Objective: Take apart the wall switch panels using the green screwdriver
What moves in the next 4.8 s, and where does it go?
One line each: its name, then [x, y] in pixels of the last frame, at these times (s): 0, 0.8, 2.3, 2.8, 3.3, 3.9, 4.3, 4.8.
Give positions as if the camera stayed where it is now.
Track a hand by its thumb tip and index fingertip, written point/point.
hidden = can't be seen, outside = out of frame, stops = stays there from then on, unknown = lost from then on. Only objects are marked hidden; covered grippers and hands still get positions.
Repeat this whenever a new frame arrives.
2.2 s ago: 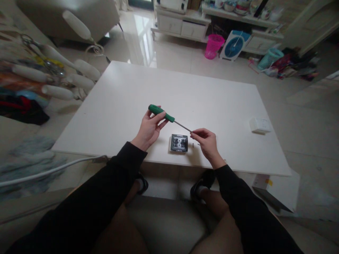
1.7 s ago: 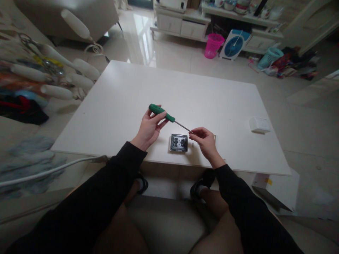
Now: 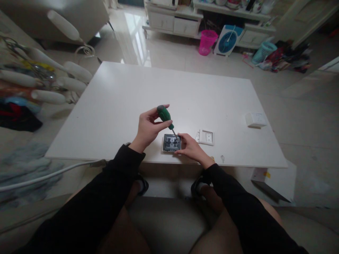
green screwdriver: [167, 120] [168, 121] [170, 122] [173, 124] [173, 125] [176, 126] [179, 128] [179, 128]
square switch panel with dark exposed mechanism: [172, 143] [171, 143] [176, 135] stops
left hand: [173, 124]/[167, 108] [175, 125]/[171, 112] [179, 127]/[174, 110] [180, 130]/[178, 113] [181, 130]/[179, 115] [182, 133]/[183, 116] [183, 135]/[186, 118] [183, 134]/[186, 117]
right hand: [175, 153]/[176, 135] [174, 155]/[175, 136] [177, 145]/[180, 128] [176, 145]/[181, 127] stops

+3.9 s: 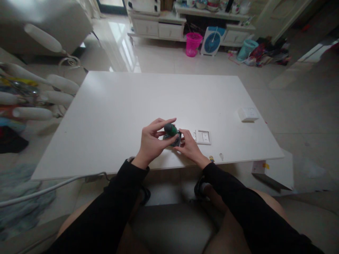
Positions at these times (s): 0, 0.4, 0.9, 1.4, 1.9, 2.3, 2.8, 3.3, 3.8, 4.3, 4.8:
green screwdriver: [171, 131] [174, 132] [175, 132] [175, 130] [175, 127] [174, 124] [177, 123] stops
left hand: [178, 136]/[177, 119] [179, 138]/[180, 121] [179, 138]/[180, 120] [179, 138]/[181, 117] [176, 135]/[179, 111] [176, 132]/[177, 114] [177, 131]/[178, 113] [177, 132]/[179, 113] [175, 132]/[178, 110] [177, 129]/[175, 113] [176, 132]/[177, 106]
right hand: [174, 148]/[176, 130] [173, 147]/[176, 131] [172, 147]/[175, 131] [172, 148]/[175, 133] [171, 150]/[174, 135] stops

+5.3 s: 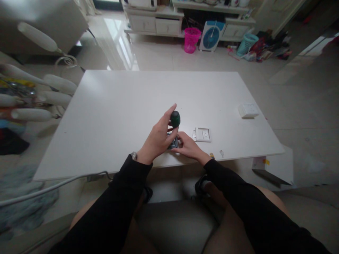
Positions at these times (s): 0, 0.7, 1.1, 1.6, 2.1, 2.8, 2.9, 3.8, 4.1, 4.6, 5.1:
left hand: [176, 129]/[178, 104] [177, 130]/[178, 104] [176, 131]/[179, 106] [177, 128]/[180, 116] [179, 129]/[183, 118] [175, 126]/[183, 114] [175, 126]/[183, 116] [179, 129]/[181, 119] [176, 127]/[183, 119] [175, 128]/[179, 120] [176, 126]/[181, 115]

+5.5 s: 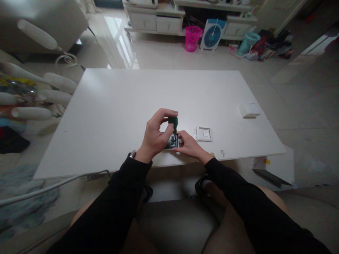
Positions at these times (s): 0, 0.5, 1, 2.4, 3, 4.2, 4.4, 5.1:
left hand: [173, 124]/[177, 117] [173, 124]/[182, 116] [171, 126]/[176, 116] [179, 126]/[174, 123] [181, 126]/[179, 120] [180, 129]/[180, 117] [178, 126]/[177, 115] [179, 128]/[179, 119]

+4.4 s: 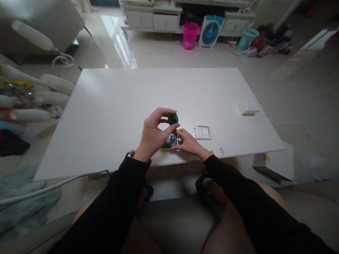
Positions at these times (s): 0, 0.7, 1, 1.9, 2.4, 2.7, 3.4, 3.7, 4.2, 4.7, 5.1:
green screwdriver: [173, 121] [173, 122] [175, 122] [174, 122] [174, 123] [175, 124] [174, 125] [176, 125] [168, 119] [148, 113] [151, 116]
left hand: [177, 125]/[176, 114] [178, 127]/[177, 117] [175, 126]/[183, 116] [179, 126]/[179, 117] [179, 126]/[181, 116] [174, 126]/[184, 119] [177, 130]/[183, 120] [179, 127]/[182, 118] [168, 119]/[166, 107] [143, 105]/[134, 98] [144, 106]/[135, 101]
right hand: [171, 149]/[170, 135] [171, 150]/[171, 134] [172, 150]/[171, 134] [171, 150]/[171, 134] [171, 150]/[170, 133] [171, 150]/[171, 134] [170, 150]/[170, 133] [170, 151]/[170, 134] [171, 151]/[169, 132] [188, 138]/[184, 127] [189, 139]/[187, 140]

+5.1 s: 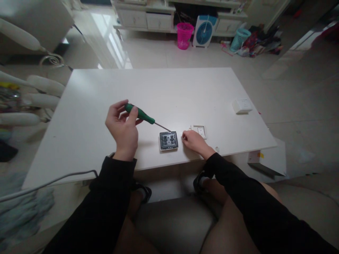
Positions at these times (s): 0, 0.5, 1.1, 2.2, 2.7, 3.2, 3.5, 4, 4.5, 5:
left hand: [137, 108]/[128, 102] [138, 109]/[130, 102] [141, 109]/[133, 103] [143, 106]/[138, 101] [148, 108]/[139, 100] [150, 111]/[138, 100] [151, 110]/[137, 100] [155, 113]/[139, 99] stops
right hand: [185, 139]/[183, 140] [182, 137]/[179, 135] [177, 136]/[176, 129] [175, 136]/[175, 131] [176, 137]/[175, 132] [174, 138]/[174, 132] [173, 139]/[174, 133] [169, 149]/[170, 134] [169, 141]/[167, 135] [169, 139]/[169, 140]

